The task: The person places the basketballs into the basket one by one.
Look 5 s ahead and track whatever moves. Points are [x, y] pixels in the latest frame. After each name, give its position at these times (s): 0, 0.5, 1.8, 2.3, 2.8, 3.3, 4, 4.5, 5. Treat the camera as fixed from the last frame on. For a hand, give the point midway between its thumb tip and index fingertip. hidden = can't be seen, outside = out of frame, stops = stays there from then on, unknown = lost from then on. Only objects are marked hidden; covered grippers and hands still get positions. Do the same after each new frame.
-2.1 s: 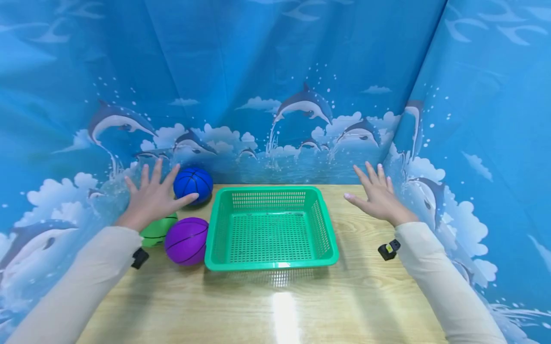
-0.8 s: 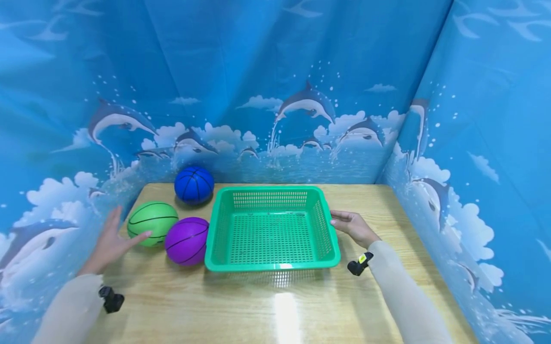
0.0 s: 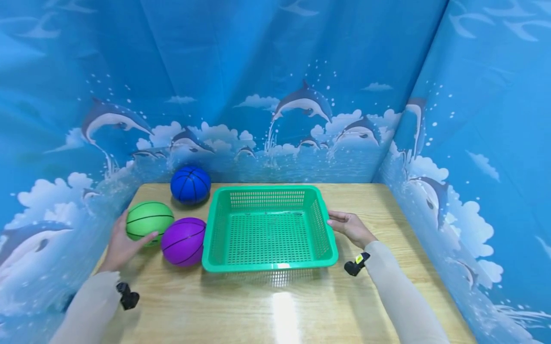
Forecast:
green basketball: [150, 223] [146, 223] [222, 190] [273, 203] [293, 213] [297, 216] [297, 217] [295, 219] [294, 212]
left hand: [139, 220] [134, 222] [210, 189] [265, 199] [283, 208] [289, 209] [286, 208] stops

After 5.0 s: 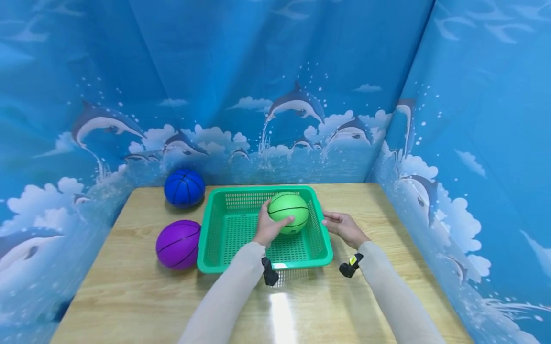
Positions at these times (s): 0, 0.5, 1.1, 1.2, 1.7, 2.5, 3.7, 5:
green basketball: [288, 212] [288, 214] [288, 218] [287, 220] [289, 225] stops
purple basketball: [179, 245] [179, 245] [179, 245] [179, 245] [179, 245] [179, 245] [163, 239] [237, 213]
left hand: [280, 208] [279, 210] [276, 203] [274, 199] [236, 197] [172, 231] [151, 233] [231, 206]

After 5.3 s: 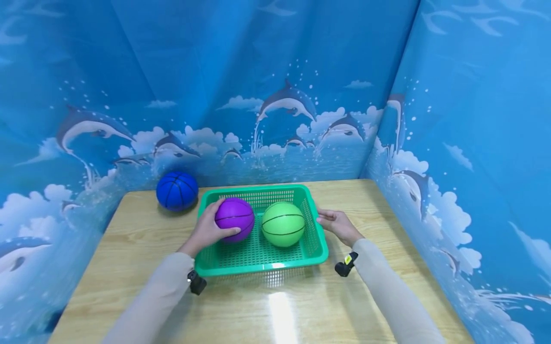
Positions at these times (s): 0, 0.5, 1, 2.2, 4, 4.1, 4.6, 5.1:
blue basketball: [176, 191] [176, 191] [176, 191] [176, 191] hidden [172, 199] [167, 206] [173, 201]
left hand: [232, 213] [233, 215] [232, 215] [207, 205] unknown

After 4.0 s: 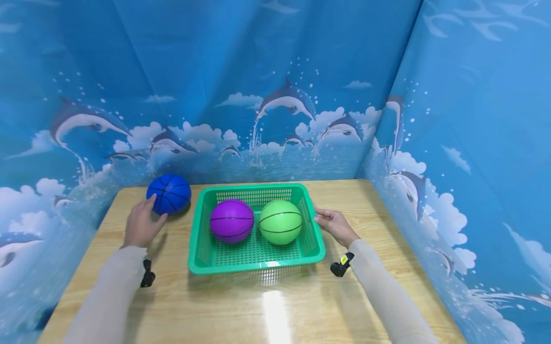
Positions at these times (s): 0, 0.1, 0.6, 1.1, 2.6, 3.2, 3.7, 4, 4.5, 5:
blue basketball: hidden [169, 196] [164, 203] [170, 198] [177, 210] [173, 196] [211, 198] [236, 220] [249, 236] [252, 235]

